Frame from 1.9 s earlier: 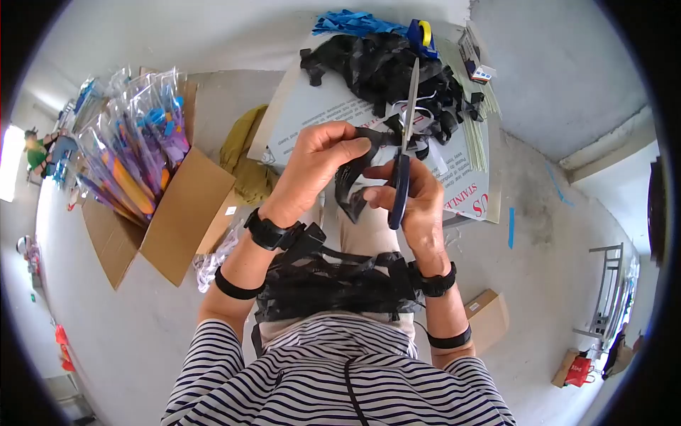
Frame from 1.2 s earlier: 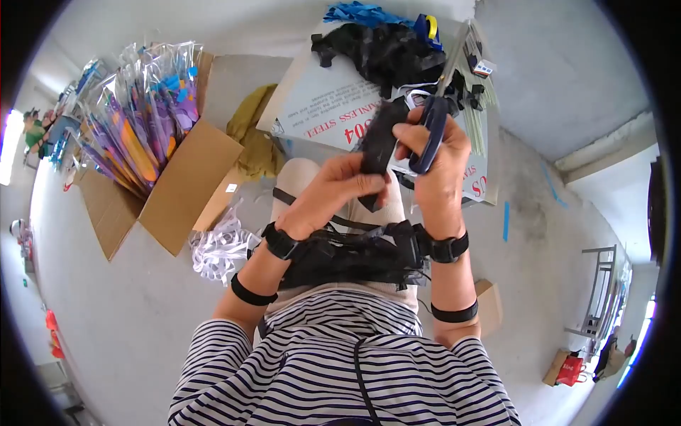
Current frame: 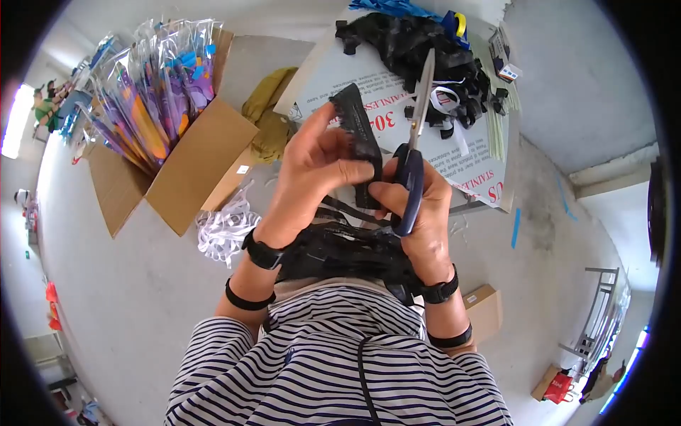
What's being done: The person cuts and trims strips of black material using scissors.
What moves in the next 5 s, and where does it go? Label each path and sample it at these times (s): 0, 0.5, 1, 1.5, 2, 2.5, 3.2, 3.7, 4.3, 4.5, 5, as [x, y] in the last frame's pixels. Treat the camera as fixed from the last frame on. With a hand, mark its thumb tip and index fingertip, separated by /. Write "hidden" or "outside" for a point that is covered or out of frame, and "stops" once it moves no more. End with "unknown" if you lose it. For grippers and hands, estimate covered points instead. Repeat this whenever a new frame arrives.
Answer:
large scissors with navy handles: [413, 148] [419, 145] [413, 171] [376, 209] [375, 206] [374, 207] [374, 206] [375, 201] [377, 199] [378, 199] [379, 205]
black strip with frayed edge: [362, 144] [370, 173] [340, 120] [345, 107] [347, 109] [348, 116] [348, 121] [354, 129] stops
left hand: [365, 162]/[353, 112] [358, 178]/[340, 133] [330, 140]/[321, 81] [335, 141]/[329, 73] [342, 147]/[332, 78] [341, 157]/[337, 83] [346, 169]/[338, 89] [350, 183]/[339, 93] [348, 192]/[335, 93] stops
right hand: [373, 184]/[385, 174] [382, 181]/[391, 174] [372, 220]/[390, 197] [366, 262]/[367, 238] [361, 247]/[371, 242] [359, 252]/[371, 244] [358, 241]/[368, 246] [360, 243]/[365, 239] [357, 240]/[368, 240] [360, 238]/[369, 239] [364, 248]/[372, 246]

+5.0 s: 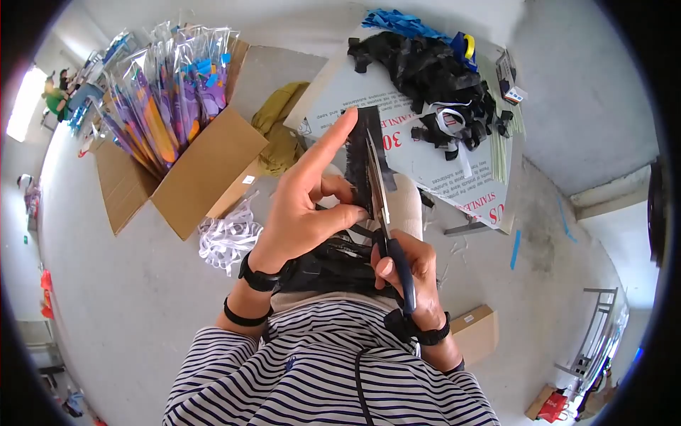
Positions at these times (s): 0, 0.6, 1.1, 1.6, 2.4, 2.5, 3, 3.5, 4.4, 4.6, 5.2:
large scissors with navy handles: [384, 224] [386, 222] [384, 229] [380, 231] [377, 231] [378, 230] [379, 234] [376, 235] [380, 225] stops
black strip with frayed edge: [365, 154] [367, 158] [365, 150] [359, 151] [354, 162] [354, 162] [348, 151] [358, 155] [364, 162] stops
left hand: [353, 213]/[344, 114] [364, 221]/[350, 122] [364, 174]/[362, 93] [350, 187]/[355, 89] [342, 201]/[359, 95] [345, 205]/[361, 95] [350, 180]/[332, 103] [354, 189]/[353, 106] [360, 209]/[355, 113] [359, 209]/[353, 113] [358, 219]/[355, 112]
right hand: [368, 263]/[375, 262] [372, 256]/[374, 261] [363, 268]/[378, 268] [366, 270]/[373, 267] [357, 272]/[372, 269] [359, 270]/[371, 267] [361, 271]/[376, 272] [362, 279]/[370, 263] [360, 266]/[371, 260] [368, 262]/[372, 258] [361, 258]/[373, 259]

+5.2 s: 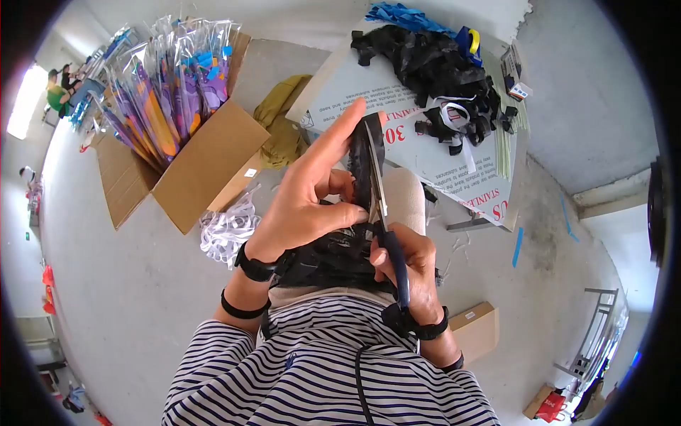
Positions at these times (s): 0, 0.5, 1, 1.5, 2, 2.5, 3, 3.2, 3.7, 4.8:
left hand: [360, 214]/[357, 104] [356, 170]/[354, 103] [361, 189]/[363, 103] [359, 195]/[357, 102] [357, 203]/[353, 102] [355, 161]/[347, 96] [358, 182]/[360, 103] [361, 187]/[363, 102] [362, 200]/[367, 108] [353, 170]/[355, 100]
right hand: [363, 254]/[375, 255] [368, 258]/[376, 261] [362, 263]/[375, 256] [373, 257]/[373, 259] [364, 257]/[374, 254] [361, 261]/[378, 264] [359, 271]/[374, 259] [360, 266]/[373, 260] stops

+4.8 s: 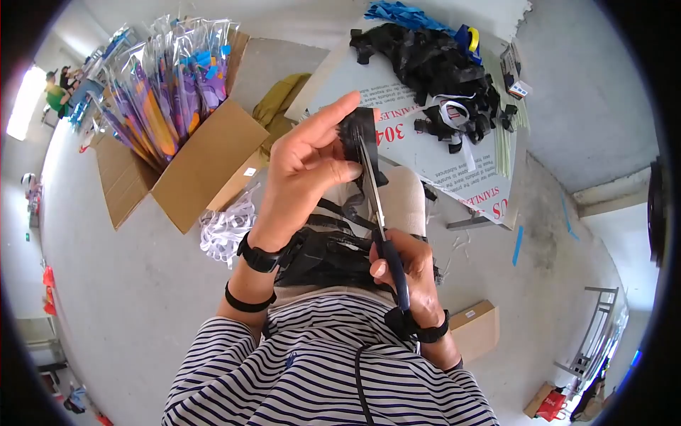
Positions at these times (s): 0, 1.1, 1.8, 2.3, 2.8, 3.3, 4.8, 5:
large scissors with navy handles: [381, 227] [385, 216] [382, 224] [385, 217] stops
black strip with frayed edge: [359, 144] [371, 152] [362, 144] [374, 143] [373, 139] stops
left hand: [351, 168]/[353, 98] [362, 201]/[362, 106] [356, 165]/[351, 97] [363, 187]/[361, 106] [366, 192]/[356, 109] [365, 196]/[358, 113] stops
right hand: [362, 264]/[378, 264] [362, 255]/[371, 254] [362, 260]/[378, 264] [367, 262]/[373, 251] [374, 254]/[369, 251] [368, 246]/[371, 249] [363, 254]/[371, 259] [360, 255]/[370, 254]

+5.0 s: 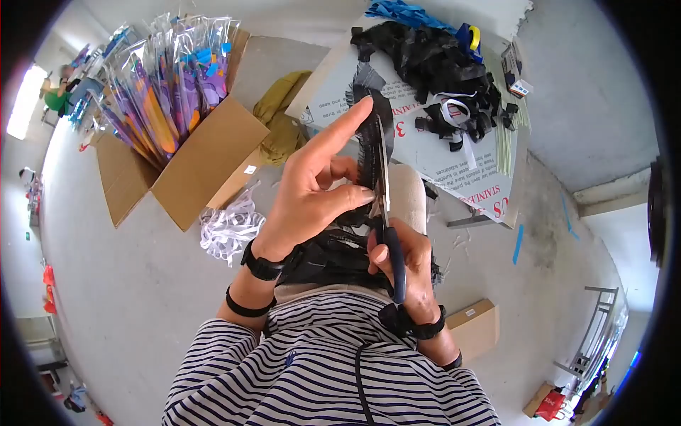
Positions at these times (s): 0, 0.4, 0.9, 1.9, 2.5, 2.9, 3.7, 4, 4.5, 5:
large scissors with navy handles: [385, 214] [387, 213] [384, 222] [385, 215] [386, 212] [390, 209] [396, 210] [401, 206] [452, 193] [423, 189]
black strip with frayed edge: [371, 134] [370, 133] [368, 126] [377, 140] [375, 144] [384, 153] [382, 158] [381, 154] [361, 161] [405, 213]
left hand: [365, 194]/[363, 105] [368, 193]/[362, 105] [359, 162]/[357, 95] [365, 191]/[360, 106] [366, 193]/[359, 107] [366, 208]/[366, 118] [389, 197]/[401, 149] [387, 193]/[403, 183] [369, 181]/[370, 187] [395, 224]/[379, 231]
right hand: [361, 252]/[371, 251] [366, 249]/[372, 252] [363, 258]/[379, 258] [361, 252]/[375, 250] [365, 247]/[373, 251] [365, 247]/[374, 243] [382, 244]/[380, 245] [384, 240]/[382, 241] [399, 221]/[419, 213] [399, 233]/[414, 202]

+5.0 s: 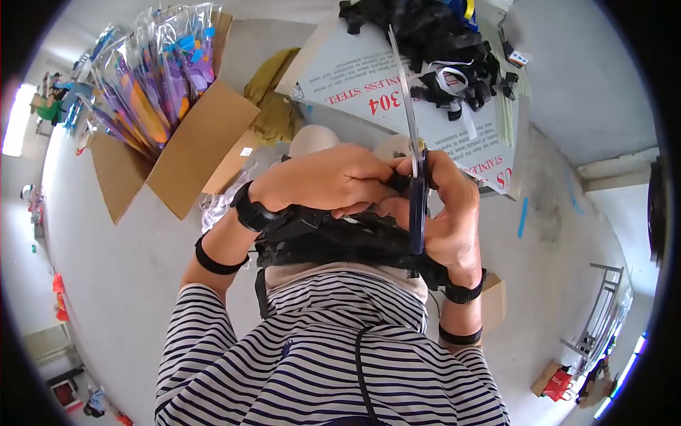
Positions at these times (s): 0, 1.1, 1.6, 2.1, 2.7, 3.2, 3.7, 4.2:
large scissors with navy handles: [417, 155] [495, 226] [473, 185] [481, 168] [515, 169] [524, 124] [557, 163] [535, 227]
black strip with frayed edge: hidden [448, 91] [449, 77] [450, 34] [475, 49] [482, 123] [510, 161] [498, 225]
white backing strip: [451, 82] [451, 82] [467, 62] [467, 32] [471, 47] [476, 43] [491, 124] [501, 32]
left hand: [387, 194]/[371, 204] [307, 123]/[306, 114] [450, 44]/[450, 45] [448, 6]/[447, 7] [497, 40]/[505, 38] [509, 101]/[517, 96] [433, 108]/[434, 107] [485, 25]/[487, 9]
right hand: [394, 205]/[408, 170] [474, 237]/[481, 238] [461, 194]/[462, 197] [467, 175]/[466, 182] [494, 174]/[494, 179] [496, 126]/[500, 125] [535, 162]/[536, 164] [515, 225]/[516, 227]

